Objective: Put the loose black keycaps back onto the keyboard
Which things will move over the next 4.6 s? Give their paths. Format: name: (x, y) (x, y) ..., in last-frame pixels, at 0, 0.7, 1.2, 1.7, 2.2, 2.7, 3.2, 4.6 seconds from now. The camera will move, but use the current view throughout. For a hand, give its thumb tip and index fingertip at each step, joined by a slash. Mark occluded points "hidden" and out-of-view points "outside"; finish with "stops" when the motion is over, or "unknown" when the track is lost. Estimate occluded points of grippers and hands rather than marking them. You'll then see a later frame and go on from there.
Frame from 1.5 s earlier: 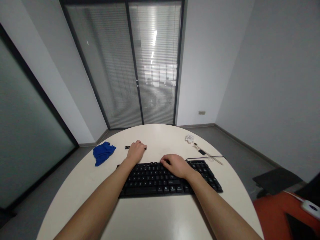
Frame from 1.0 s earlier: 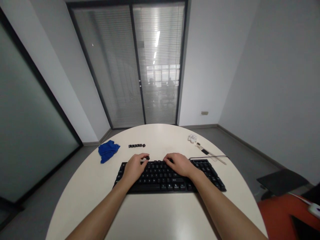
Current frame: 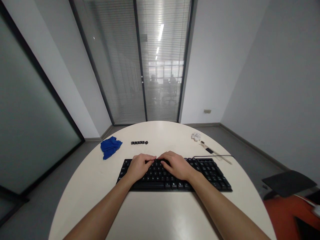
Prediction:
black keycap: (146, 142) (146, 142) (146, 142) (146, 142) (149, 146) (151, 150) (151, 160) hidden
left hand: (153, 160)/(158, 158) (153, 161)/(157, 160) (156, 166)/(160, 161) (149, 151)/(151, 147) (146, 144)/(150, 143) (150, 151)/(152, 149) (150, 159)/(152, 158) (148, 164)/(154, 160)

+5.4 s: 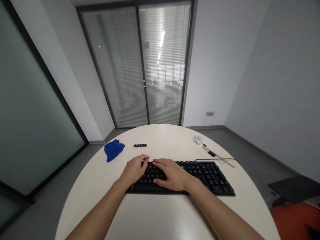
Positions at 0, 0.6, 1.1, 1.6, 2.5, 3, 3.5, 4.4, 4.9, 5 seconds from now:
black keycap: (146, 145) (147, 145) (153, 152) (147, 162) hidden hidden hidden hidden hidden hidden
black keycap: (143, 145) (143, 145) (143, 145) (143, 145) (143, 145) (143, 145) (143, 145) (144, 146) (145, 157) (144, 161)
left hand: (147, 160)/(150, 158) (145, 146)/(148, 145) (151, 154)/(153, 150) (148, 163)/(152, 160) (148, 164)/(153, 166) (144, 169)/(155, 163) (146, 169)/(155, 165) (143, 148)/(147, 148) (144, 159)/(147, 156) (145, 161)/(148, 159)
right hand: (155, 182)/(151, 163) (159, 186)/(155, 164) (159, 186)/(155, 165) (160, 179)/(154, 165) stops

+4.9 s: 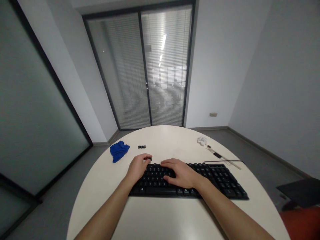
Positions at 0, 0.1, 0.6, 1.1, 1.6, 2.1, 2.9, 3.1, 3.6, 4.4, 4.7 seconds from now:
black keycap: (145, 147) (145, 147) (145, 147) (145, 147) (145, 147) (145, 147) (150, 153) (151, 154) (156, 159) (160, 166) (158, 167)
left hand: (149, 160)/(152, 158) (149, 162)/(152, 160) (149, 165)/(152, 164) (149, 167)/(152, 170) (152, 170)/(156, 164) (158, 170)/(157, 160) (147, 151)/(148, 153) (148, 153)/(151, 154) (156, 157)/(157, 156) (157, 167)/(160, 164) (157, 169)/(161, 166)
right hand: (165, 178)/(159, 166) (165, 178)/(159, 166) (165, 178)/(159, 166) (165, 178)/(160, 166) (165, 178)/(159, 166) (165, 178)/(159, 166) (165, 178)/(159, 166) (165, 178)/(159, 166) (164, 175)/(159, 166) (162, 170)/(158, 166) (161, 171)/(158, 168)

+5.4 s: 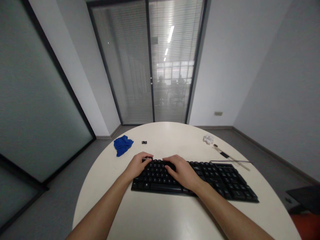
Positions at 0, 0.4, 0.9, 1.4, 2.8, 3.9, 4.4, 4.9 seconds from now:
black keycap: (146, 142) (146, 142) (146, 142) (146, 142) (147, 144) (147, 159) (148, 161) hidden
left hand: (151, 159)/(154, 157) (151, 160)/(154, 159) (152, 161)/(155, 161) (151, 167)/(156, 160) (147, 145)/(148, 145) (147, 160)/(148, 159) (148, 161)/(152, 162) (149, 162)/(153, 164)

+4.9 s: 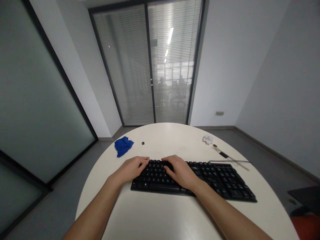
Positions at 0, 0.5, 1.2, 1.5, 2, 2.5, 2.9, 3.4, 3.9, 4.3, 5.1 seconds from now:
black keycap: (143, 143) (143, 143) (143, 143) (143, 144) (143, 145) (141, 150) (141, 157) (140, 159) stops
left hand: (149, 162)/(152, 164) (145, 154)/(148, 159) (143, 148)/(145, 141) (143, 148)/(145, 147) (143, 146)/(144, 144) (140, 152)/(142, 152) (141, 157)/(143, 156) (139, 159)/(143, 159) (139, 160)/(142, 159) (140, 161)/(143, 161) (141, 162)/(146, 162)

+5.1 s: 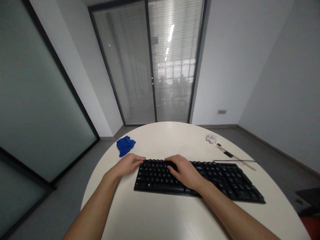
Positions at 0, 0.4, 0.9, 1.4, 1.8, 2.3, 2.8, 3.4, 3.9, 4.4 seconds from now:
black keyboard: (193, 177) (193, 177) (193, 177) (193, 177) (193, 177) (192, 178) (193, 185) (199, 194) (185, 173) (176, 170)
left hand: (144, 162)/(149, 162) (144, 162)/(146, 161) (144, 161)/(145, 159) (145, 162)/(144, 161) (143, 161)/(146, 160) (163, 176)/(165, 160) (164, 179)/(168, 163) (164, 184)/(168, 164) (158, 172)/(158, 154) (152, 164)/(152, 152)
right hand: (170, 167)/(165, 161) (169, 167)/(165, 161) (169, 167)/(165, 161) (169, 167)/(165, 161) (169, 167)/(165, 161) (170, 166)/(166, 160) (190, 157)/(200, 165) (218, 167)/(229, 177) (237, 165)/(237, 177) (253, 204)/(255, 204)

